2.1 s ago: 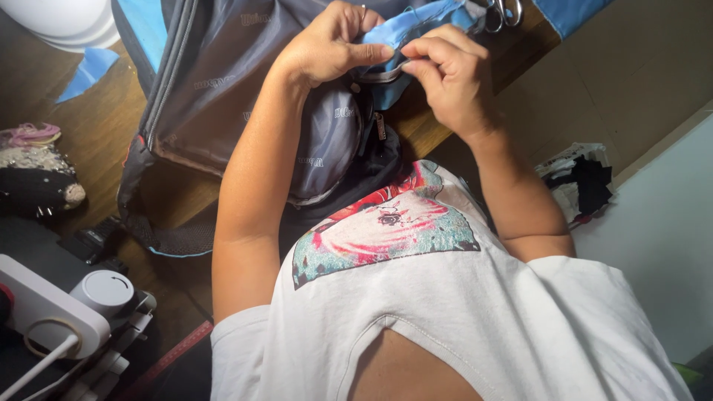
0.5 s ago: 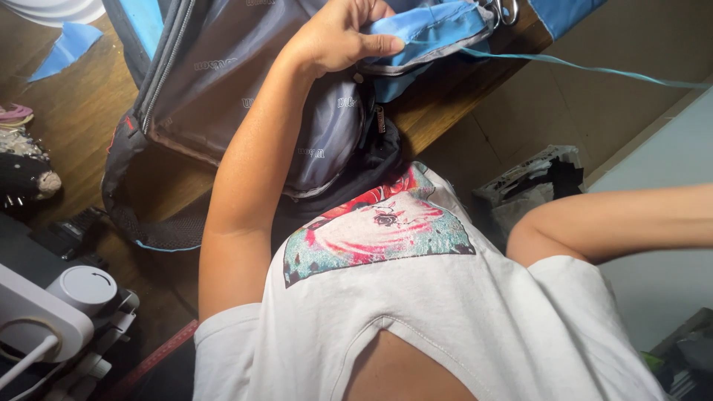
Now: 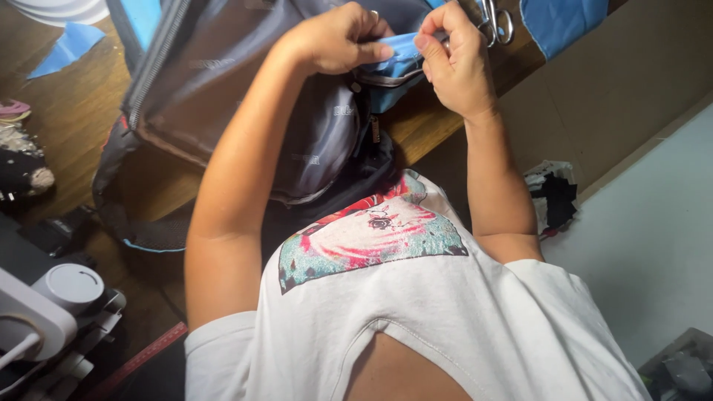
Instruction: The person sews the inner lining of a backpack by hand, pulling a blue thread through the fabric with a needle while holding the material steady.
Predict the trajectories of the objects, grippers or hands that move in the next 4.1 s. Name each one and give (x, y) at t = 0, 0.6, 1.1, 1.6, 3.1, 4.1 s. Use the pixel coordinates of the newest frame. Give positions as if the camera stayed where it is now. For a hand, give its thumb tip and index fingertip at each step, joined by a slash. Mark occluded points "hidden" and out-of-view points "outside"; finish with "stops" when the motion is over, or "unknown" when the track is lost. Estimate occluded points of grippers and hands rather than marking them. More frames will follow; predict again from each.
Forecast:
sewing needle with blue thread: (419, 41) (429, 37) (404, 52) (401, 60) (401, 53) (391, 58)
left hand: (391, 54)/(389, 52) (391, 50)/(396, 53) (383, 56)/(400, 57) (379, 54)/(392, 59) (395, 41)/(370, 56) (373, 67)/(385, 63)
right hand: (419, 33)/(426, 39) (433, 29)/(434, 32) (421, 51)/(408, 57) (406, 63)/(404, 58) (404, 53)/(409, 56) (394, 55)/(407, 60)

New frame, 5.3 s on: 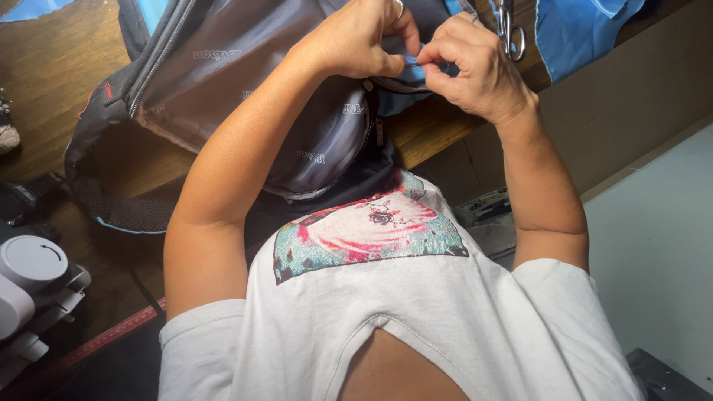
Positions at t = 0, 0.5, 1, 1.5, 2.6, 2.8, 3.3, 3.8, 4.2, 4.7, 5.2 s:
sewing needle with blue thread: (418, 62) (419, 62) (418, 61) (423, 58) (421, 66) (420, 67) (434, 58) (426, 57) (418, 57) stops
left hand: (396, 69)/(410, 54) (393, 63)/(411, 61) (395, 68)/(409, 57) (420, 52)/(392, 63) (394, 67)/(414, 64) (393, 69)/(410, 68) (394, 70)/(419, 41) (397, 71)/(420, 51) (400, 71)/(418, 45) (401, 65)/(417, 56) (407, 61)/(413, 20)
right hand: (426, 58)/(424, 61) (428, 58)/(425, 61) (426, 59)/(425, 59) (430, 55)/(432, 62) (432, 56)/(424, 62) (431, 59)/(423, 65) (431, 60)/(438, 41) (430, 56)/(432, 56) (430, 48)/(431, 50) (431, 55)/(419, 59) (438, 57)/(420, 58)

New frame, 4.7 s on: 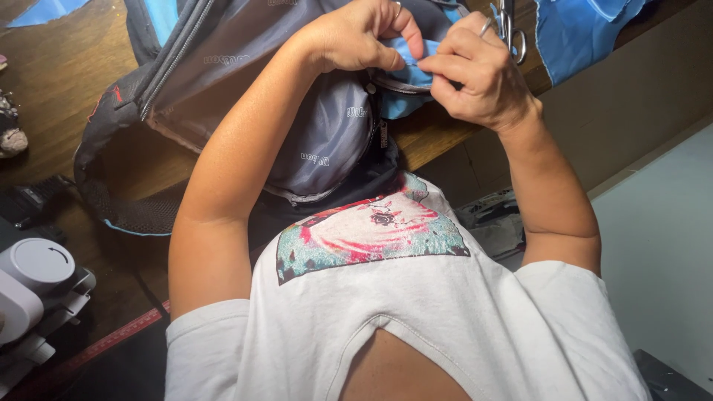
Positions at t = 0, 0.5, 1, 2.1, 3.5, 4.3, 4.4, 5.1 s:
gray and blue backpack with blue lining: (295, 89) (293, 90) (295, 88) (300, 85) (308, 84) (316, 75) stops
sewing needle with blue thread: (418, 65) (418, 61) (461, 83) (422, 73) (462, 3) (611, 160) (494, 116) (487, 102)
left hand: (403, 68)/(418, 58) (408, 64)/(415, 23) (409, 64)/(424, 55) (410, 66)/(427, 48) (410, 75)/(428, 55) (425, 55)/(443, 39) (427, 58)/(446, 40) (426, 61)/(444, 47)
right hand: (433, 58)/(421, 61) (439, 59)/(422, 61) (481, 70)/(493, 57) (430, 74)/(428, 80) outside outside (529, 105)/(528, 112) unknown

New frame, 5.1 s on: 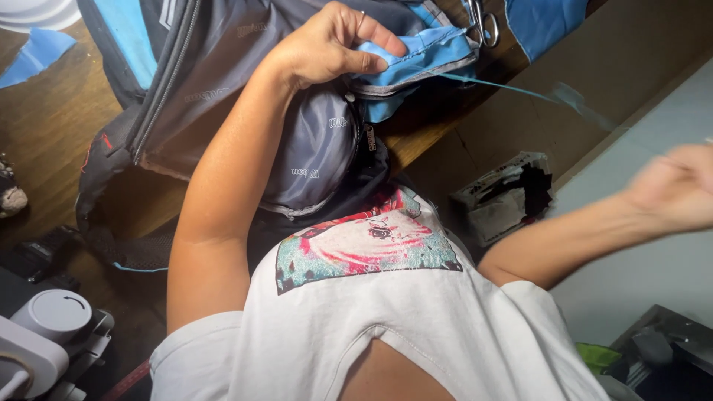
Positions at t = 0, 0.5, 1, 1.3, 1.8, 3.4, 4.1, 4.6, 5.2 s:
sewing needle with blue thread: (450, 99) (444, 90) (404, 71) (402, 70) (393, 66) (490, 97) (389, 63) (396, 60) hidden
left hand: (387, 67)/(402, 51) (386, 66)/(402, 50) (385, 68)/(403, 51) (384, 69)/(403, 50) (384, 72)/(399, 51) (387, 72)/(408, 54) (387, 54)/(394, 42) (388, 44)/(398, 45) (337, 116)/(330, 60)

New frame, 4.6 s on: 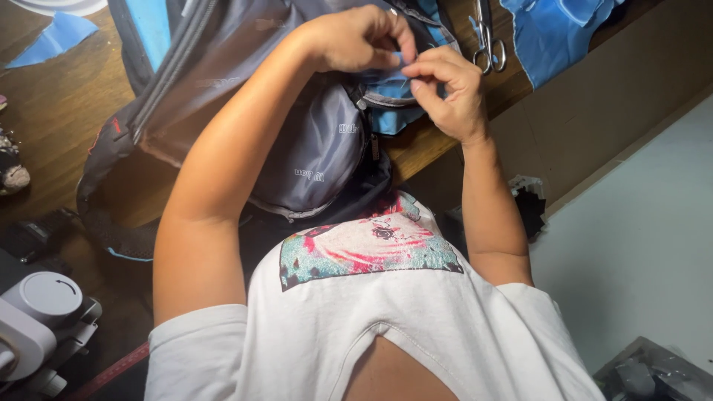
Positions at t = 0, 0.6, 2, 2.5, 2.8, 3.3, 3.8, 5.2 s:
gray and blue backpack with blue lining: (290, 100) (288, 102) (288, 115) (303, 106) (303, 98) (299, 105) stops
sewing needle with blue thread: (405, 78) hidden hidden hidden (435, 93) (457, 73) hidden (409, 85)
left hand: (399, 62)/(408, 64) (345, 126)/(342, 72) (329, 27)/(301, 42) (316, 10)/(300, 22) (354, 50)/(356, 47) (389, 68)/(380, 79) (398, 82)/(394, 80) (403, 94)/(396, 83)
right hand: (414, 79)/(405, 73) (358, 70)/(362, 68) (354, 86)/(361, 83) (423, 105)/(440, 81) (434, 101)/(439, 76) (476, 84)/(478, 73) unknown

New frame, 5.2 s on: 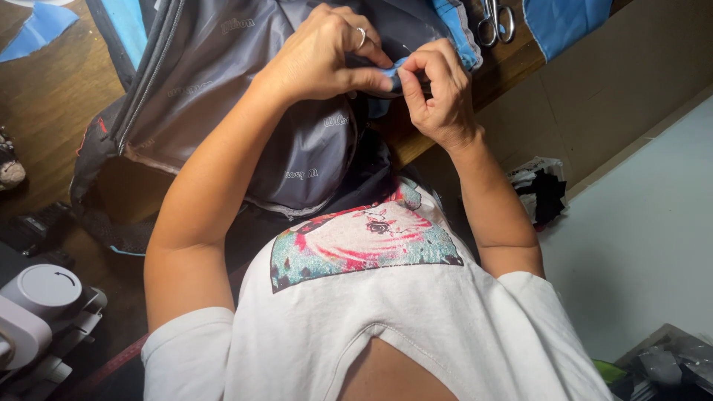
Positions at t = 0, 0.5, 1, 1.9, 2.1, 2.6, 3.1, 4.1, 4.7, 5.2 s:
gray and blue backpack with blue lining: (284, 98) (281, 98) (279, 98) (275, 95) (275, 90) (270, 86) (276, 86) stops
sewing needle with blue thread: (398, 69) (397, 64) (396, 68) (399, 77) (399, 73) (399, 63) (400, 51) (392, 54) (416, 65) (396, 68)
left hand: (392, 79)/(385, 67) (380, 66)/(376, 68) (365, 62)/(368, 65) (374, 74)/(373, 66) (375, 76)/(381, 50) (371, 59)/(380, 58) (374, 59)/(381, 62) (377, 58)/(386, 60) stops
right hand: (406, 67)/(409, 69) (403, 64)/(405, 63) (403, 64)/(404, 65) (414, 69)/(403, 75) (423, 62)/(420, 51) (411, 25)/(414, 22) (405, 49)/(403, 45) (400, 52)/(400, 52) (420, 72)/(428, 60) (403, 70)/(399, 73)

